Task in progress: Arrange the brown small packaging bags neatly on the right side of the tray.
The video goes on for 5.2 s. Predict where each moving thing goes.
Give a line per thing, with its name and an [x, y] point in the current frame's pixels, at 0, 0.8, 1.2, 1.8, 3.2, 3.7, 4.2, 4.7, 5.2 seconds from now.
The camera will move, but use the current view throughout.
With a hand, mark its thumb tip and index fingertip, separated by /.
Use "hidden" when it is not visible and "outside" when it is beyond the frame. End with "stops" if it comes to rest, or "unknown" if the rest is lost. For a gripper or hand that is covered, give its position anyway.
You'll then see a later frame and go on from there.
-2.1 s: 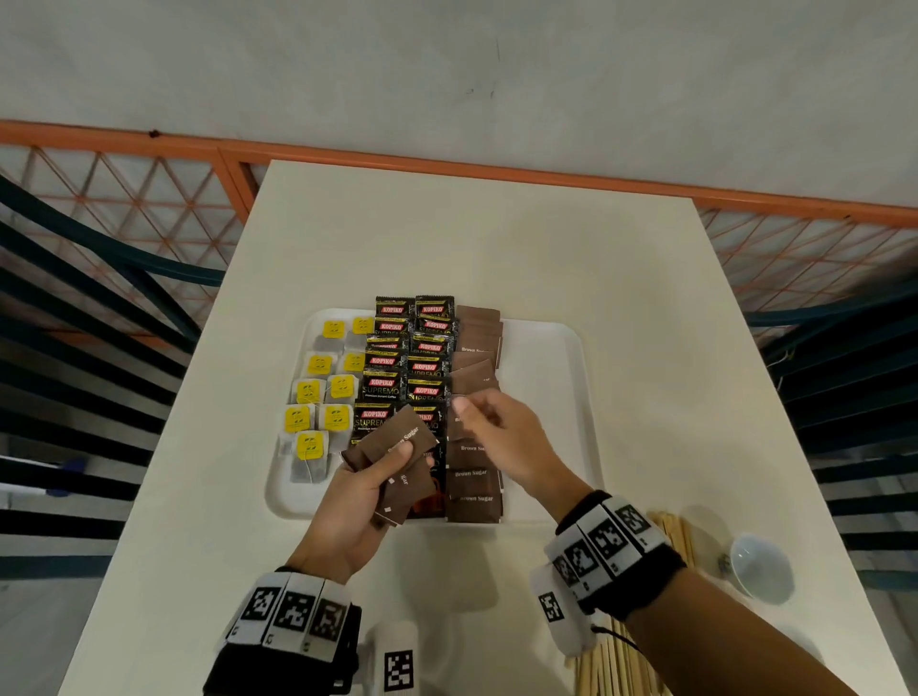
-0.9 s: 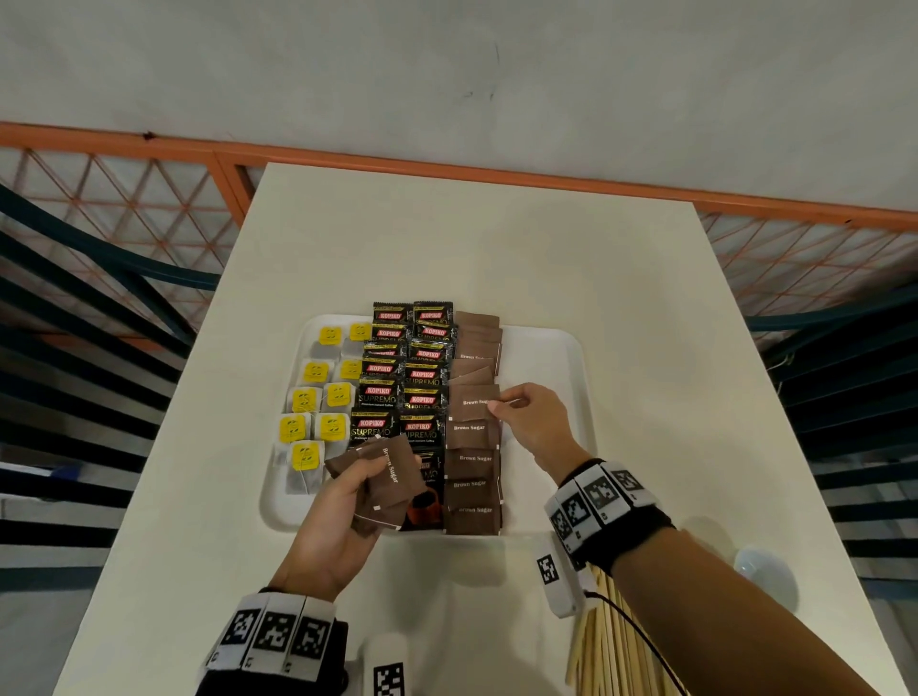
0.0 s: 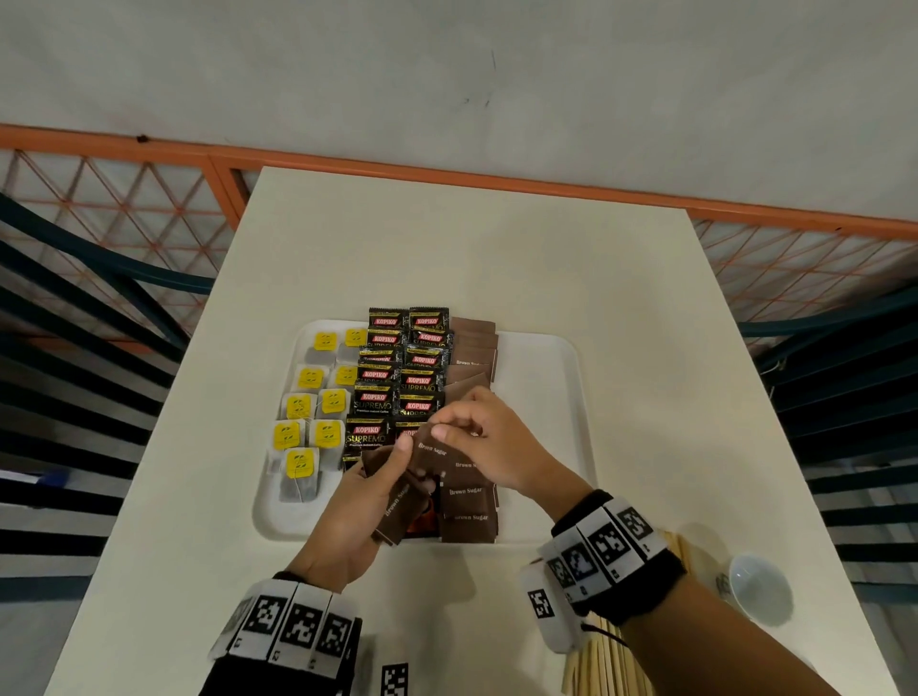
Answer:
stack of brown sugar packets: [400, 495] [390, 472] [379, 467] [394, 449] [393, 432] [364, 473] [398, 411] [387, 410] hidden
brown sugar packet: [438, 451] [454, 395] [470, 386] [465, 381] hidden hidden hidden hidden hidden
brown sugar packet: hidden hidden hidden hidden [405, 423] [459, 362] hidden hidden hidden
brown sugar packet: hidden hidden hidden hidden hidden hidden [439, 404] [416, 360] [473, 346]
left hand: [405, 434]/[429, 448] [404, 447]/[408, 429] [385, 460]/[395, 428] [406, 439]/[405, 416] [402, 426]/[405, 412] [371, 434]/[390, 422] [425, 399]/[426, 391] [417, 399]/[424, 365] [374, 423]/[377, 392]
right hand: [436, 426]/[425, 418] [471, 400]/[468, 394] [486, 383]/[489, 380] [450, 379]/[451, 386] [434, 379]/[435, 386] [473, 362]/[472, 357] [417, 379]/[412, 367] [426, 375]/[426, 366] [483, 352]/[487, 352]

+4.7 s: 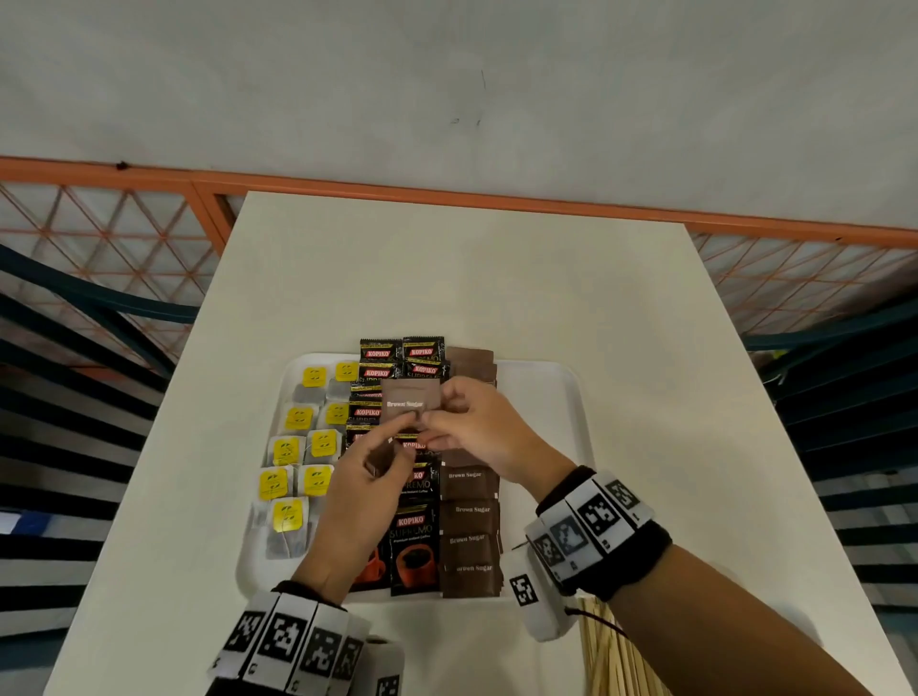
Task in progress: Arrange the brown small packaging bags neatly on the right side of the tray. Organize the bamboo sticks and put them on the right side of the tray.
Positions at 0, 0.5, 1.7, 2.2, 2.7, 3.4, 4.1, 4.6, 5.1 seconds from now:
bundle of bamboo sticks: [622, 663] [622, 663] [622, 663] [622, 663] [622, 663] outside outside outside outside
brown sugar packet: [410, 402] [471, 378] [468, 382] hidden hidden hidden hidden hidden hidden
brown sugar packet: hidden [373, 486] [398, 446] [470, 365] stops
left hand: [412, 444]/[419, 408] [367, 471]/[369, 438] [375, 472]/[367, 431] unknown
right hand: [421, 417]/[421, 405] [482, 384]/[485, 384] [411, 447]/[407, 432] [484, 360]/[495, 358] [546, 447]/[547, 446] [634, 684]/[726, 652] [649, 670]/[650, 654] [646, 659]/[657, 650] [660, 660]/[676, 615]

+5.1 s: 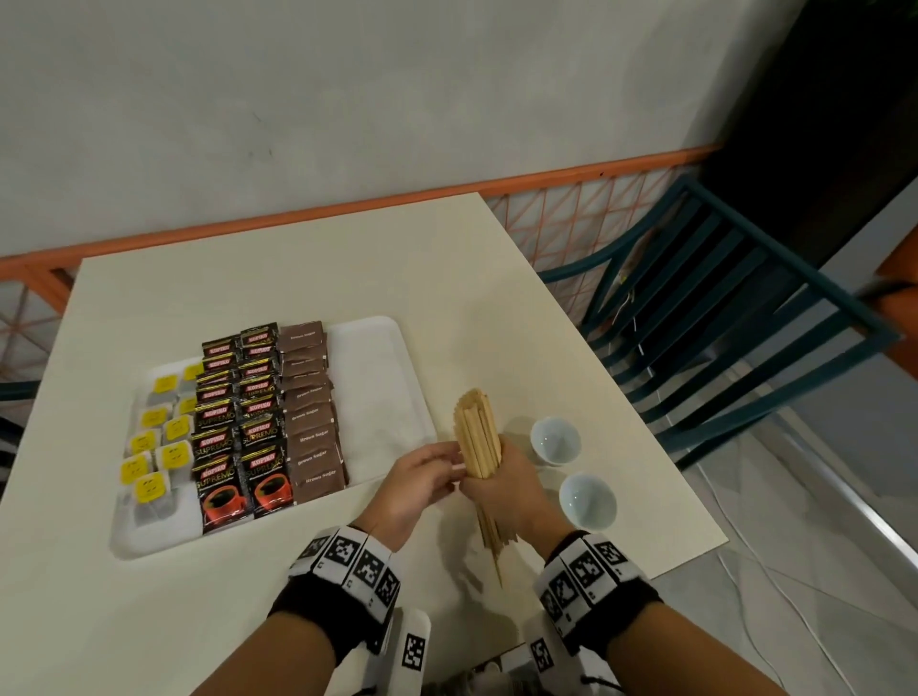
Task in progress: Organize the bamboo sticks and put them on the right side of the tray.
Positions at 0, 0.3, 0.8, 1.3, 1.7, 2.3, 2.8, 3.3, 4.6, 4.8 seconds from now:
bundle of bamboo sticks: [485, 466] [489, 363] [457, 386] [445, 458] [431, 470] hidden hidden [405, 443] [370, 389] [373, 387]
left hand: [450, 464]/[466, 447] [419, 423]/[456, 437] [432, 405]/[466, 396] [481, 462]/[462, 410] [465, 467]/[452, 421] [457, 453]/[457, 424] [463, 475]/[466, 458] [374, 431]/[384, 432] [362, 385]/[360, 397] [367, 389]/[366, 391]
right hand: [454, 477]/[467, 447] [453, 370]/[470, 348] [416, 408]/[430, 382] [439, 477]/[426, 443] [399, 486]/[400, 479] [396, 475]/[396, 475] [422, 476]/[412, 481] [373, 446]/[376, 445] [368, 382]/[385, 390] [382, 386]/[394, 392]

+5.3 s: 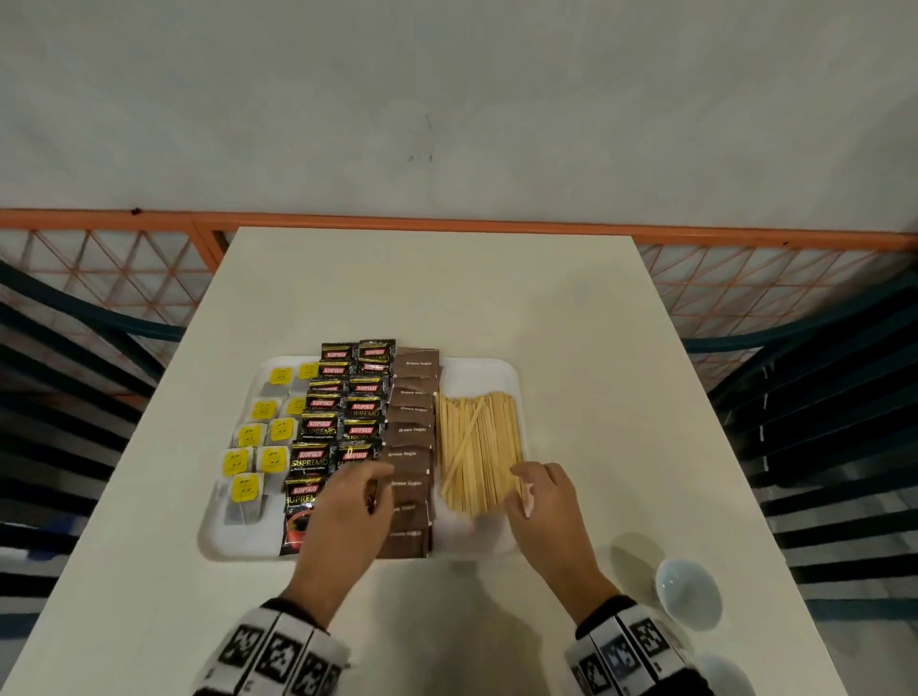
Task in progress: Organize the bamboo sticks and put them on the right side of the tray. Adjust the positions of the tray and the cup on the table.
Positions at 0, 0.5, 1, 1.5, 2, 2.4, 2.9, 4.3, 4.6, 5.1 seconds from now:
white plastic tray: [373, 452] [380, 449] [378, 443] [373, 382] [361, 346] [358, 346] [347, 349] stops
small white cup: [688, 593] [688, 593] [688, 593] [688, 593] [688, 593] [688, 593] [688, 593] [569, 343] [513, 309] [501, 313]
small white cup: [723, 677] [723, 677] [723, 677] [723, 677] [723, 677] [723, 677] [723, 677] [533, 376] [519, 361] [513, 351]
left hand: [386, 485]/[393, 463] [241, 607]/[184, 564] [238, 556]/[221, 536] [240, 469]/[231, 454] [234, 419]/[227, 412] [233, 422]/[207, 391] [516, 562]/[537, 559] [548, 392]/[522, 341] [535, 376]/[517, 335] [525, 366]/[508, 323]
right hand: [508, 485]/[506, 462] [504, 560]/[528, 511] [492, 548]/[512, 505] [476, 464]/[490, 433] [458, 416]/[474, 391] [456, 423]/[477, 395] [576, 598]/[580, 577] [559, 366]/[567, 317] [507, 322]/[512, 279] [495, 328]/[499, 283]

